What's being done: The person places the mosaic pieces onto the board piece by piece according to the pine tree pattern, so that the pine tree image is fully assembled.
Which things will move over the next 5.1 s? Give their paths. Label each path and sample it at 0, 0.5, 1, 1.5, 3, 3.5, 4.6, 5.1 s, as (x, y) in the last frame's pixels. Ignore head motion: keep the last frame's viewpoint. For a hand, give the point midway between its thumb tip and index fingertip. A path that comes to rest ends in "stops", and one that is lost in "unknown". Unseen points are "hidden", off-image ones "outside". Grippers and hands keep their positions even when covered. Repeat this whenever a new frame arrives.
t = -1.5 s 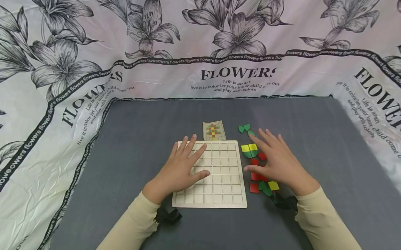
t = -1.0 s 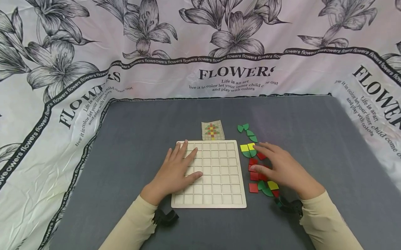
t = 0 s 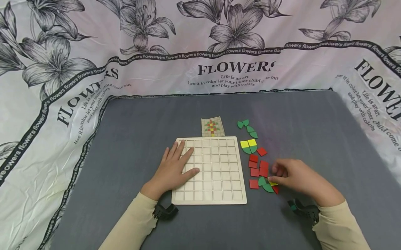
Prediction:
red triangle tile: (276, 190) (276, 190) (276, 186) (277, 182) (231, 148) (219, 139) (209, 141) (209, 142)
right hand: (272, 179) (279, 188) (279, 186) (277, 185) (236, 149) (222, 138) (212, 140) (211, 141)

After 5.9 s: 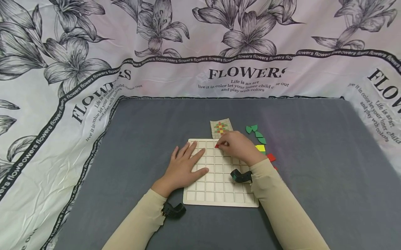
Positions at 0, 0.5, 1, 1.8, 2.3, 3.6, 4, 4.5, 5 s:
red square tile: hidden hidden hidden (260, 164) (260, 164) (226, 156) (220, 156) (217, 153) (217, 152)
right hand: (221, 147) (234, 141) (247, 148) (263, 167) (262, 167) (227, 159) (221, 158) stops

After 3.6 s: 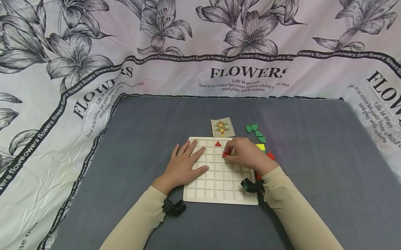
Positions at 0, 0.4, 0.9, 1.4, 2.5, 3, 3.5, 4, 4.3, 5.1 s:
red square tile: (226, 154) (220, 154) (217, 151) stops
green quarter-circle tile: (262, 140) (262, 140) (262, 140) (262, 140) hidden hidden (262, 138) (263, 139) (262, 138) (245, 139)
right hand: (228, 157) (222, 156) (220, 154) (220, 154) (234, 145) (255, 137) (262, 139) (262, 140) (262, 139) (246, 140)

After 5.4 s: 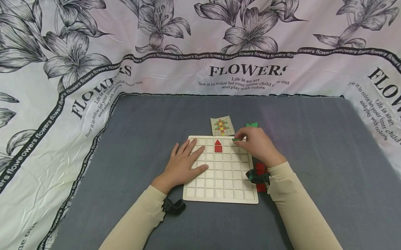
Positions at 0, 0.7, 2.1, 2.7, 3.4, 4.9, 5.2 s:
green quarter-circle tile: (236, 140) (216, 144) (210, 149) stops
right hand: (237, 141) (218, 144) (212, 148) (212, 148) (214, 148) (260, 131) (260, 132)

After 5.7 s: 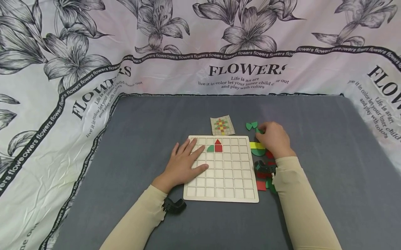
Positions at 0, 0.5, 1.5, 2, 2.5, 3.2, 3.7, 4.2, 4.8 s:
green quarter-circle tile: (258, 131) (259, 132) (236, 140) (226, 146) stops
right hand: (260, 131) (260, 134) (238, 142) (229, 148) (227, 149) (230, 151) (248, 143) (253, 146) (254, 144)

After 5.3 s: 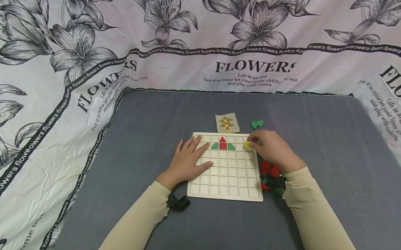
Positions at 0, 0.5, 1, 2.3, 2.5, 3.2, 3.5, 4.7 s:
yellow square tile: (248, 145) (228, 150) (223, 153) stops
right hand: (250, 143) (231, 149) (227, 153) (223, 151) (223, 151) (231, 149) (240, 148) (268, 153)

